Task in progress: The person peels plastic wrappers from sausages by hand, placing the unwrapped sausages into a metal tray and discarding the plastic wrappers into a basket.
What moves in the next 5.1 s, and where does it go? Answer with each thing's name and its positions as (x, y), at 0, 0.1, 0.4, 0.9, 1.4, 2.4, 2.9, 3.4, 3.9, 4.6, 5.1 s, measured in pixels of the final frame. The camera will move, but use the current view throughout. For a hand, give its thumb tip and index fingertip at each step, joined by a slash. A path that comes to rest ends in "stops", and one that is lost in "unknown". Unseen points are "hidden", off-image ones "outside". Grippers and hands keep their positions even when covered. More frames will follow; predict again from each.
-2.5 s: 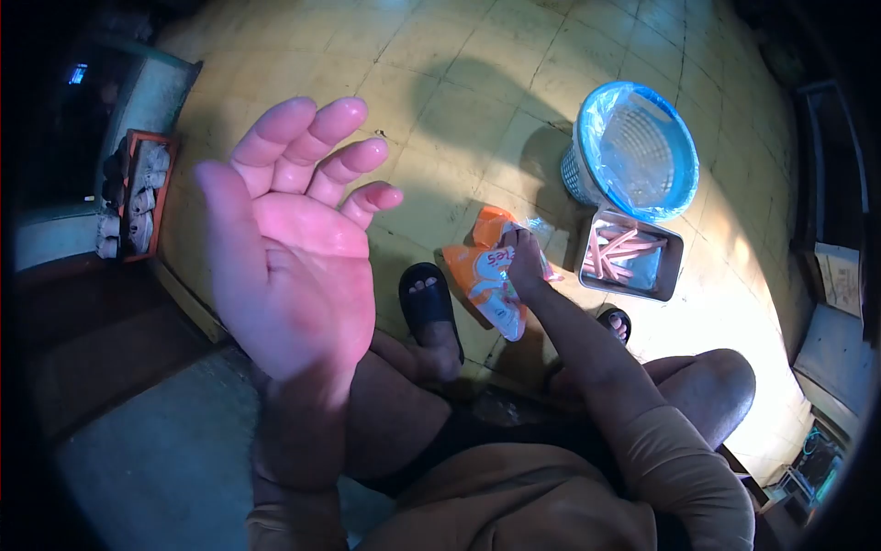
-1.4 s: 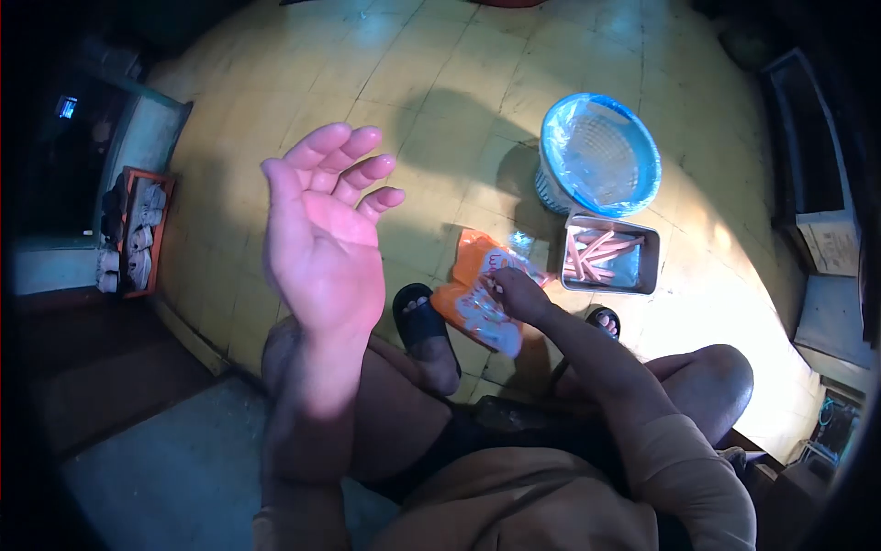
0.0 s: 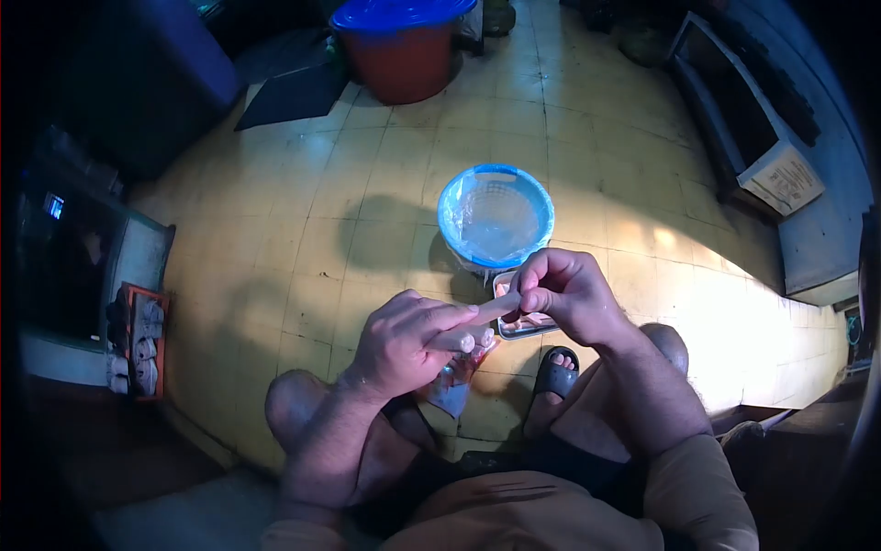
pink sausage: (485, 311) (485, 316) (504, 323) (496, 325) (413, 328) (429, 345) (484, 335) (500, 341) (488, 344) (488, 380) (473, 335)
pink sausage: (471, 333) (467, 334) (471, 325) (472, 317) (380, 264) (397, 293) (467, 336) (482, 335) (465, 338) (437, 315) (437, 307)
pink sausage: (447, 342) (443, 341) (441, 329) (451, 324) (372, 275) (382, 301) (452, 348) (466, 349) (462, 359) (429, 335) (434, 324)
left hand: (469, 336)/(466, 314) (463, 338)/(460, 317) (470, 342)/(470, 320) (475, 336)/(441, 344) (398, 259)/(400, 262) (412, 308)/(402, 306) (486, 351)/(466, 340) (499, 358)/(486, 348) (485, 335)/(478, 334) (475, 333)/(467, 330) (490, 335)/(458, 313)
right hand: (520, 297)/(523, 292) (519, 312)/(524, 307) (569, 303)/(550, 320) (535, 302)/(529, 289) (498, 300)/(499, 297) (465, 348)/(456, 343) (508, 329)/(496, 310) (511, 351)/(518, 333) (490, 350)/(500, 338) (512, 337)/(515, 334) (499, 323)/(511, 320)

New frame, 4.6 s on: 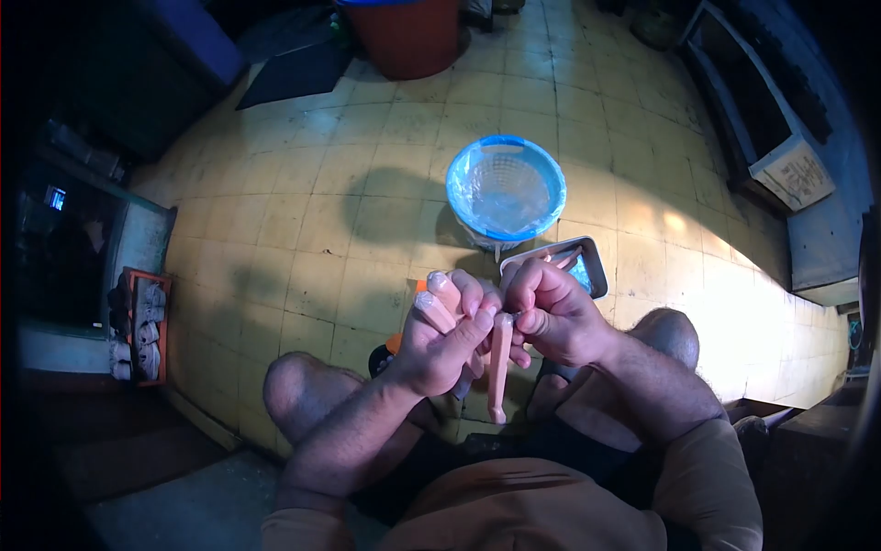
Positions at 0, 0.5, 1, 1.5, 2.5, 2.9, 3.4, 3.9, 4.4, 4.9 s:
pink sausage: (500, 365) (484, 315) (508, 303) (485, 296) (381, 220) (388, 214) (427, 225) (439, 227) (495, 270) (483, 277)
pink sausage: (446, 293) (446, 285) (474, 289) (463, 291) (353, 260) (354, 258) (387, 267) (397, 276) (449, 282) (450, 291)
pink sausage: (436, 314) (442, 303) (475, 317) (452, 322) (351, 271) (353, 269) (385, 283) (390, 291) (438, 299) (432, 303)
clear plastic wrapper: hidden hidden hidden (495, 322) (525, 192) hidden hidden hidden hidden hidden
left hand: (487, 314)/(479, 310) (502, 316)/(468, 291) (518, 333)/(489, 312) (487, 287)/(479, 280) (332, 215)/(334, 223) (344, 218)/(337, 220) (386, 243)/(369, 232) (393, 247)/(380, 238) (492, 309)/(476, 280) (480, 312)/(466, 293)
right hand: (527, 319)/(529, 315) (512, 303)/(525, 300) (526, 281)/(529, 276) (508, 311)/(506, 310) (581, 181)/(575, 189) (530, 182)/(528, 161) (488, 208)/(493, 230) (513, 214)/(510, 198) (529, 232)/(538, 225) (526, 248)/(532, 236)

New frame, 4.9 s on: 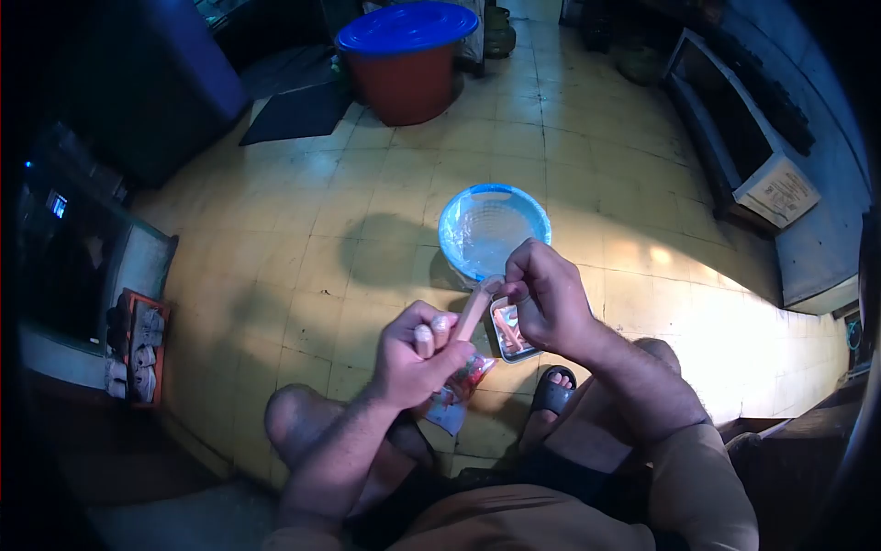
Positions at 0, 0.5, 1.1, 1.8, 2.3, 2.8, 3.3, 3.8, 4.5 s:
pink sausage: (469, 317) (461, 332) (455, 335) (462, 357) (463, 378) (467, 377) (465, 364) (441, 382) (452, 354)
pink sausage: (440, 329) (432, 337) (428, 328) (437, 335) (445, 339) (458, 339) (455, 334) (428, 335) (431, 323)
pink sausage: (424, 340) (418, 347) (417, 339) (425, 345) (433, 347) (442, 348) (442, 347) (419, 348) (419, 334)
left hand: (467, 348)/(454, 331) (467, 344)/(469, 331) (444, 329)/(460, 322) (470, 344)/(473, 342) (467, 346)/(470, 341) (473, 345)/(489, 345) (475, 341)/(476, 357) (444, 327)/(456, 336) (469, 332)/(455, 328)
right hand: (507, 291)/(511, 280) (490, 292)/(494, 283) (493, 303)/(496, 272) (480, 329)/(475, 304) (467, 345)/(466, 324) (498, 331)/(487, 316) (494, 326)/(495, 313) (459, 350)/(468, 321) (475, 329)/(485, 304)

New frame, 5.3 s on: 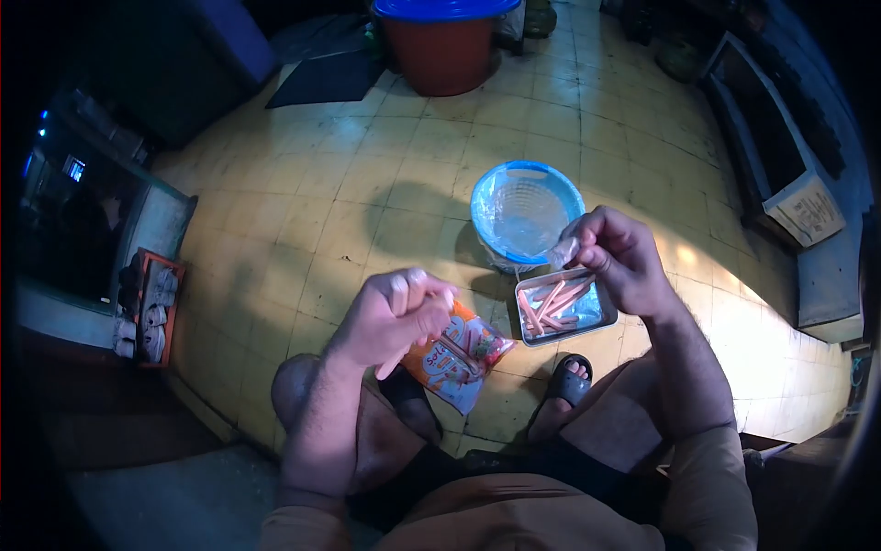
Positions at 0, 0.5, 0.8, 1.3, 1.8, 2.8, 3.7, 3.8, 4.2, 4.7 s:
pink sausage: (406, 342) (471, 332) (471, 335) (471, 333) (467, 333) (551, 317) hidden hidden hidden hidden
pink sausage: (416, 289) (456, 281) (454, 287) (454, 287) (453, 291) (543, 320) (504, 308) (502, 311) (493, 328) (497, 325)
pink sausage: (398, 295) (446, 298) (445, 305) (443, 305) (442, 307) (538, 329) (482, 332) (480, 333) (474, 348) (470, 348)
small clear wrapper scrap: (563, 252) (499, 290) (503, 301) (500, 297) (493, 301) hidden hidden hidden hidden hidden
left hand: (454, 327)/(455, 310) (499, 303)/(489, 288) (496, 312)/(486, 296) (498, 312)/(489, 290) (497, 316)/(485, 293) (534, 284)/(534, 286) (513, 324)/(516, 290) (504, 322)/(513, 283) (487, 338)/(502, 304) (493, 332)/(497, 314)
right hand: (575, 252)/(583, 251) (516, 291)/(509, 265) (512, 305)/(520, 301) (509, 300)/(518, 295) (507, 303)/(513, 302) (559, 216)/(556, 198) (526, 312)/(521, 296) (525, 312)/(521, 298) (519, 342)/(531, 328) (522, 332)/(526, 316)

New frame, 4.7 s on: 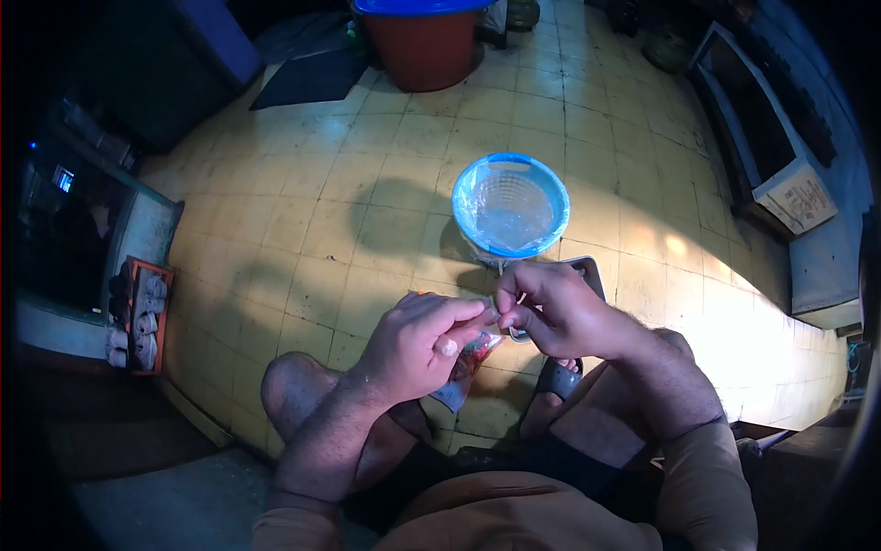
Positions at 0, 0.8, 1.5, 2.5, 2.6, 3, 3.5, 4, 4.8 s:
pink sausage: (475, 321) (492, 323) (487, 338) (478, 316) (477, 321) (470, 319) (410, 251) (393, 239) hidden
pink sausage: (449, 346) (439, 337) (447, 338) (439, 310) (439, 308) (447, 353) (389, 304) (382, 297) (490, 328)
clear plastic wrapper: hidden hidden hidden (480, 295) (480, 301) (477, 328) (493, 263) (549, 186) hidden
left hand: (472, 329)/(475, 310) (483, 332)/(489, 310) (490, 325)/(486, 314) (486, 312)/(474, 288) (486, 315)/(472, 288) (461, 283)/(469, 285) (340, 229)/(361, 240) (342, 225)/(343, 231) (500, 328)/(498, 280)
right hand: (502, 327)/(505, 311) (543, 302)/(536, 315) (501, 336)/(509, 318) (489, 318)/(502, 306) (494, 327)/(502, 312) (487, 339)/(491, 321) (522, 282)/(522, 281) (566, 176)/(563, 169) (535, 281)/(525, 264)

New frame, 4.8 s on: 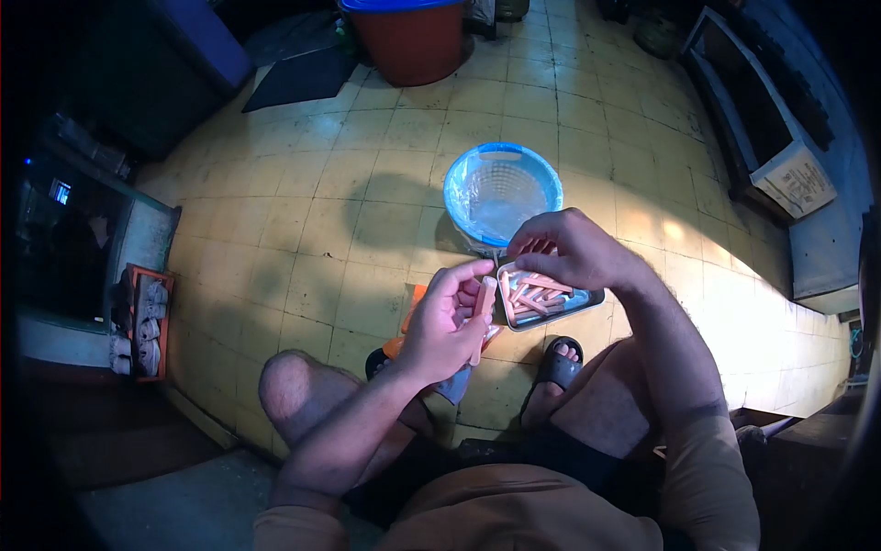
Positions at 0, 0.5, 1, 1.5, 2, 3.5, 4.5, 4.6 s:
orange sausage bag: (446, 375) (446, 375) (446, 375) (446, 375) (446, 375) (446, 375) (429, 340) (427, 340)
pink sausage: (480, 318) (451, 297) (465, 327) (469, 312) (452, 344) (361, 224) hidden hidden
clear plastic wrapper: hidden (471, 282) (467, 283) (476, 292) (468, 288) (531, 166) hidden hidden
left hand: (491, 318)/(486, 269) (461, 301)/(457, 285) (479, 317)/(456, 290) (481, 318)/(464, 296) (454, 297)/(465, 277) (320, 230)/(313, 224) (202, 270)/(227, 235) (206, 273)/(230, 239)
right hand: (524, 269)/(514, 253) (491, 287)/(491, 281) (482, 296)/(483, 278) (486, 296)/(493, 285) (486, 301)/(489, 292) (565, 151)/(562, 148) (484, 342)/(476, 339) (454, 355)/(446, 348)

